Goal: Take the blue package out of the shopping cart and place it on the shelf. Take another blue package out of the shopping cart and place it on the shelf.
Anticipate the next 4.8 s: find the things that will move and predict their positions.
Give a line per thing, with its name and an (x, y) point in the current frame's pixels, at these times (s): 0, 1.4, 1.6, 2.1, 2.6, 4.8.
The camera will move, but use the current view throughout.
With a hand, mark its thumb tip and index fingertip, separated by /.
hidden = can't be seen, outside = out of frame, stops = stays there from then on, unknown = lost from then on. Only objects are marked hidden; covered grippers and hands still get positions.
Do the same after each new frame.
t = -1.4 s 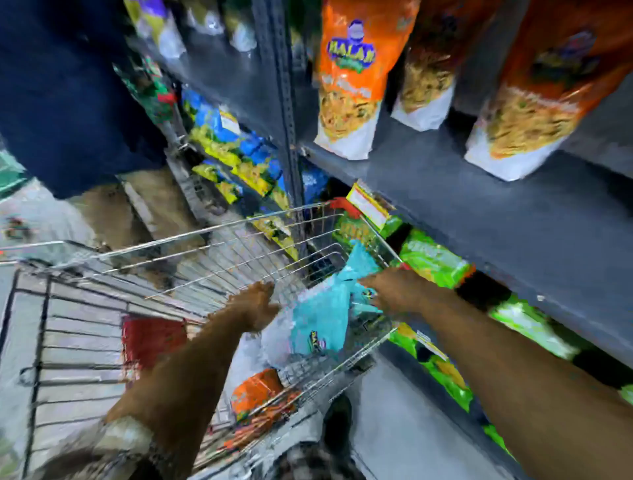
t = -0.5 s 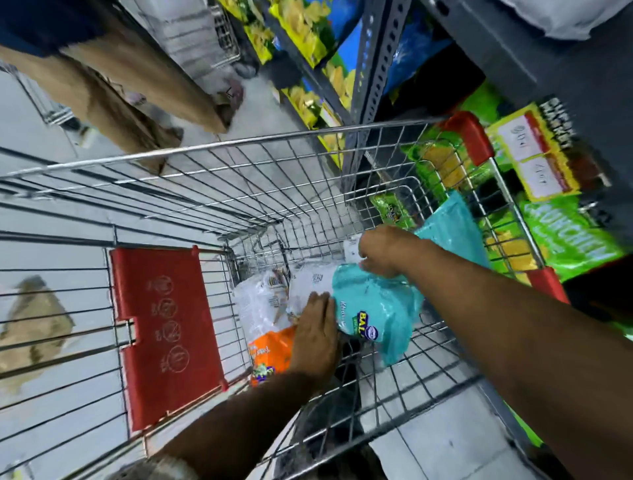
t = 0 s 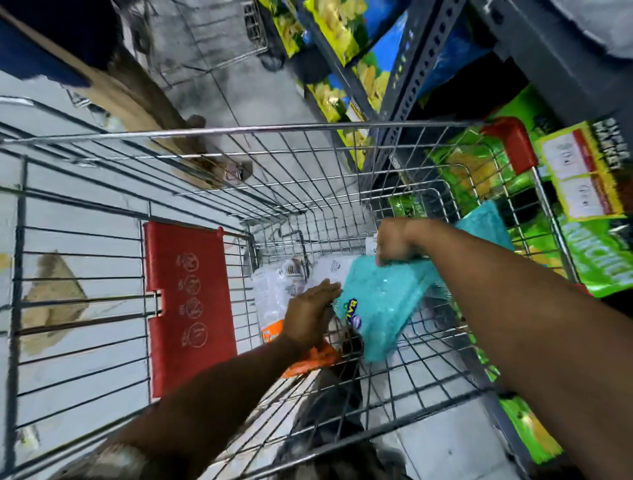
teal Balaji snack pouch: (475, 233) (475, 233) (475, 233) (475, 233) (475, 233) (435, 225)
left hand: (330, 304)/(337, 288) outside unknown

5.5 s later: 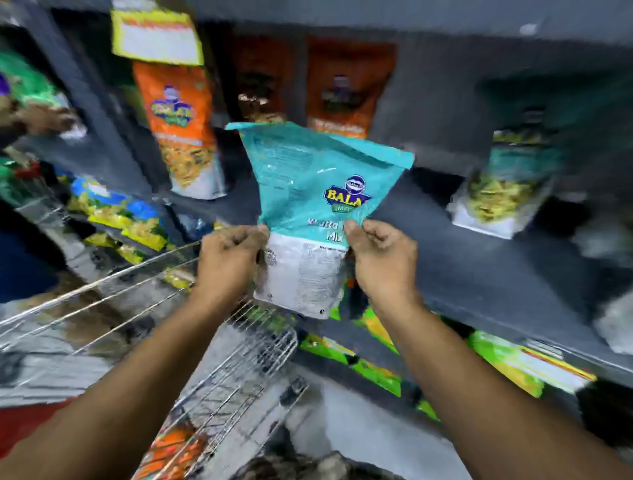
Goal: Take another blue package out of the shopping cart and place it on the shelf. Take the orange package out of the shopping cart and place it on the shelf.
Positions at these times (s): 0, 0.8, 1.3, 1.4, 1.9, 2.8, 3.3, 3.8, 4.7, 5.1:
teal Balaji snack pouch: (312, 216) (562, 232) (541, 233) (529, 226) (546, 221) (496, 232) stops
orange Balaji snack pouch: (173, 450) (173, 450) (173, 450) (173, 450) (173, 450) (173, 450) (173, 450) (158, 439) (155, 361) (208, 289)
left hand: (276, 228)/(274, 252) (489, 235)/(496, 237) (481, 218)/(492, 233) (456, 210)/(468, 222) (460, 243)/(480, 255) (201, 277)/(217, 279) (94, 410)/(108, 408) (146, 443)/(144, 453) (133, 345)/(113, 367) unknown
right hand: (358, 223)/(363, 242) (615, 243)/(597, 239) (533, 310)/(531, 287) (555, 296)/(553, 277) (557, 282)/(548, 267) (326, 320)/(325, 297) (170, 349)/(177, 341) (167, 420)/(182, 415) (178, 338)/(180, 341) unknown

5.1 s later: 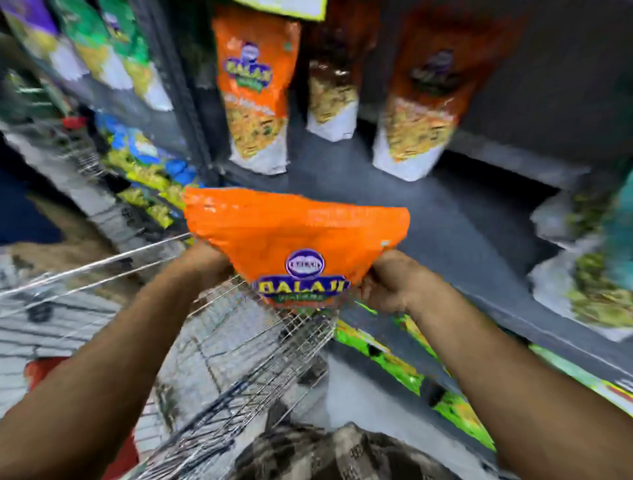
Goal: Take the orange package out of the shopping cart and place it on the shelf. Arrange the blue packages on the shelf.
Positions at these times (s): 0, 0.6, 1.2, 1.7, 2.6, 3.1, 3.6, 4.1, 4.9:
teal Balaji snack pouch: (598, 272) (598, 272) (598, 272) (598, 272) (598, 272) outside outside outside outside
orange Balaji snack pouch: (271, 281) (371, 162) (378, 152) (381, 138) (352, 143) stops

